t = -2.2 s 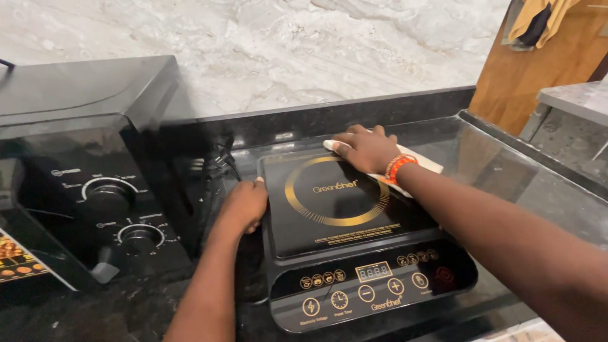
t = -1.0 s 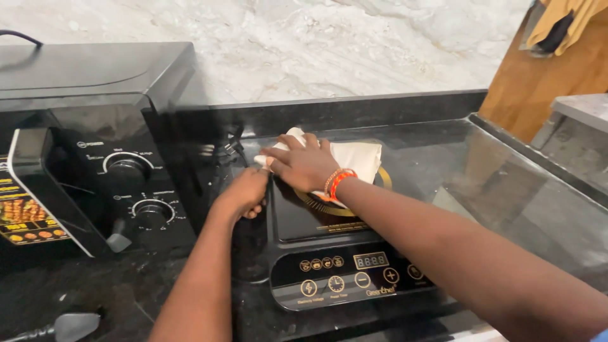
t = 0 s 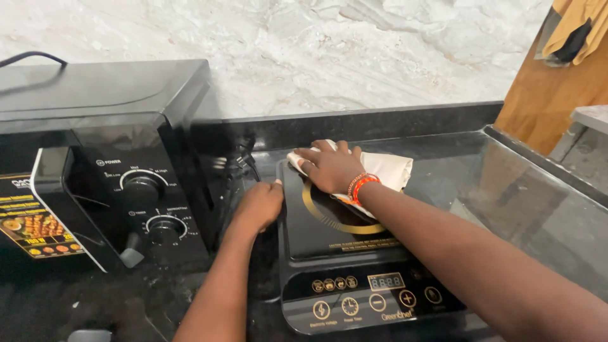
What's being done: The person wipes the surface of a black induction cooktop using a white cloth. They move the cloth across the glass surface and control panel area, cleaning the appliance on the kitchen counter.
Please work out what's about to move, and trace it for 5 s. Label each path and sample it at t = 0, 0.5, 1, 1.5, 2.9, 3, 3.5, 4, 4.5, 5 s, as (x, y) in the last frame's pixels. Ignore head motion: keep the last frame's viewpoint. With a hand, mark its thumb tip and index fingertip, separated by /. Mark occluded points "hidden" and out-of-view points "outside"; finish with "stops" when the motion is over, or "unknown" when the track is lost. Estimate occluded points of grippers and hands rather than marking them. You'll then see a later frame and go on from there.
white cloth: (371, 171) (374, 176) (380, 220) (365, 190) (428, 225) (424, 219) (396, 178) (426, 214) (396, 229) (420, 227)
right hand: (301, 163)/(297, 151) (306, 173)/(300, 153) (315, 208)/(302, 184) (298, 183)/(292, 164) (378, 193)/(371, 170) (375, 190)/(368, 166) (355, 154)/(351, 142) (376, 188)/(365, 165) (316, 225)/(299, 197) (341, 223)/(326, 197)

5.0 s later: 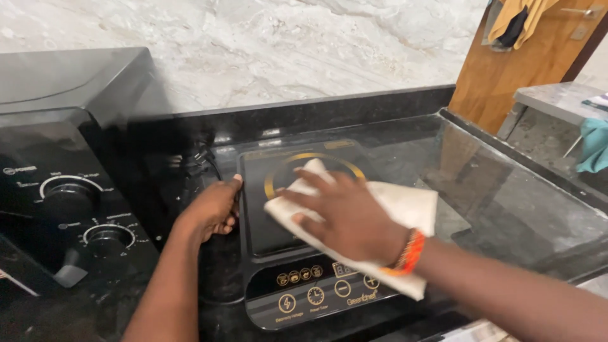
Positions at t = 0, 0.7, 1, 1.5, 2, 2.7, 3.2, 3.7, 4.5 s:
white cloth: (375, 219) (337, 226) (330, 227) (365, 231) (327, 253) (348, 255) (331, 255) (351, 237) (365, 223)
right hand: (297, 220)/(282, 194) (250, 226)/(241, 199) (246, 237)/(234, 207) (283, 254)/(259, 228) (250, 306)/(217, 280) (313, 297)/(279, 248) (295, 307)/(257, 251) (282, 246)/(271, 206) (296, 224)/(284, 175)

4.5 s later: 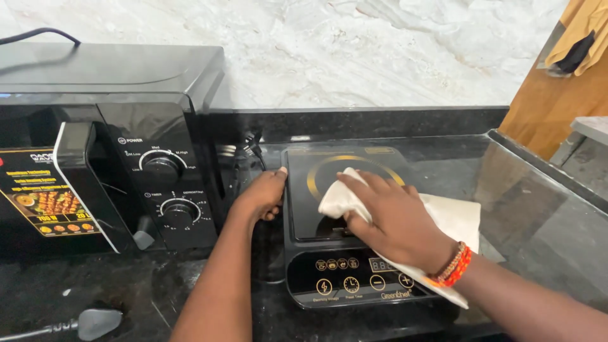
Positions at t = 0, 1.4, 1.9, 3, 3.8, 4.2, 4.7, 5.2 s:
white cloth: (418, 226) (353, 207) (335, 178) (325, 176) (356, 204) (345, 190) (332, 168) (399, 171)
left hand: (285, 168)/(287, 192) (286, 173)/(286, 196) (282, 171)/(288, 193) (267, 158)/(285, 190) (280, 164)/(283, 193) (276, 166)/(283, 192) (278, 152)/(283, 194) (293, 166)/(290, 198)
right hand: (350, 219)/(341, 174) (312, 235)/(297, 180) (294, 188)/(297, 150) (284, 182)/(285, 147) (312, 225)/(305, 173) (300, 200)/(299, 160) (290, 169)/(296, 138) (358, 164)/(368, 137)

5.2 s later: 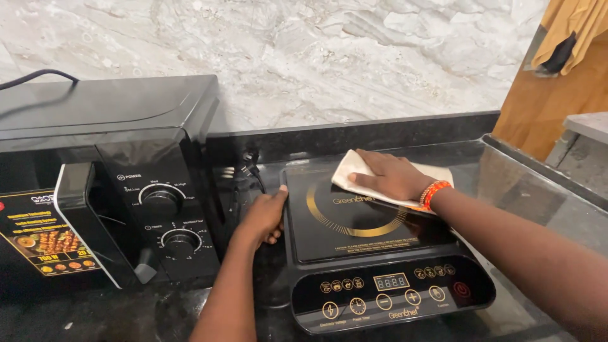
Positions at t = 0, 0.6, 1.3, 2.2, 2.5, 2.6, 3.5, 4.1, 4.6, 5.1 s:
white cloth: (394, 181) (354, 184) (394, 181) (356, 227) (348, 211) (343, 203) (353, 217) (346, 205) (347, 230) (337, 209)
left hand: (288, 185)/(288, 217) (286, 189)/(286, 217) (284, 187)/(289, 217) (282, 188)/(288, 214) (282, 189)/(288, 215) (281, 189)/(288, 214) (280, 192)/(287, 216) (282, 191)/(284, 216) (276, 191)/(279, 214) (263, 183)/(283, 211)
right hand: (352, 177)/(360, 148) (303, 189)/(312, 156) (352, 177)/(359, 149) (311, 254)/(304, 198) (304, 231)/(300, 183) (300, 217)/(299, 174) (308, 244)/(301, 192) (291, 202)/(312, 169) (305, 267)/(293, 204) (286, 222)/(294, 176)

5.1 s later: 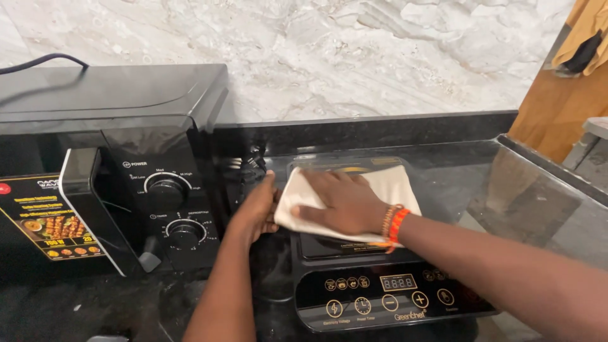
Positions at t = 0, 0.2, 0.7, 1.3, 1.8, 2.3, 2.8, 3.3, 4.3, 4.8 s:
white cloth: (348, 203) (359, 213) (349, 251) (348, 257) (341, 224) (324, 196) (330, 238) (318, 202) (336, 237) (321, 198)
left hand: (272, 173)/(290, 202) (271, 168)/(288, 202) (271, 167)/(288, 200) (276, 173)/(285, 200) (278, 178)/(286, 204) (284, 185)/(287, 206) (286, 188)/(289, 208) (281, 188)/(294, 203) (282, 183)/(287, 207) (282, 182)/(291, 205)
right hand: (296, 213)/(305, 167) (288, 197)/(319, 152) (304, 238)/(286, 194) (313, 262)/(293, 203) (308, 213)/(297, 180) (294, 188)/(298, 158) (292, 224)/(292, 183) (285, 192)/(289, 163) (297, 221)/(294, 184) (288, 185)/(289, 159)

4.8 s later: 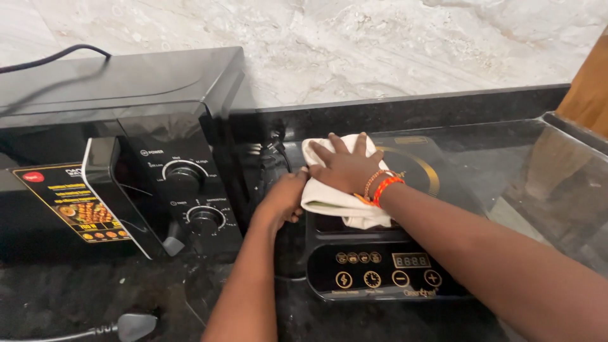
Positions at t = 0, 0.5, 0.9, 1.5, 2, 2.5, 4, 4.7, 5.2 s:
white cloth: (344, 184) (339, 178) (358, 201) (344, 177) (350, 191) (356, 204) (340, 168) (351, 198) (342, 169)
right hand: (310, 171)/(311, 144) (310, 167)/(312, 140) (323, 189)/(321, 157) (313, 164)/(316, 139) (318, 182)/(317, 152) (318, 193)/(314, 159) (310, 161)/(311, 134) (314, 190)/(312, 155) (311, 160)/(312, 134)

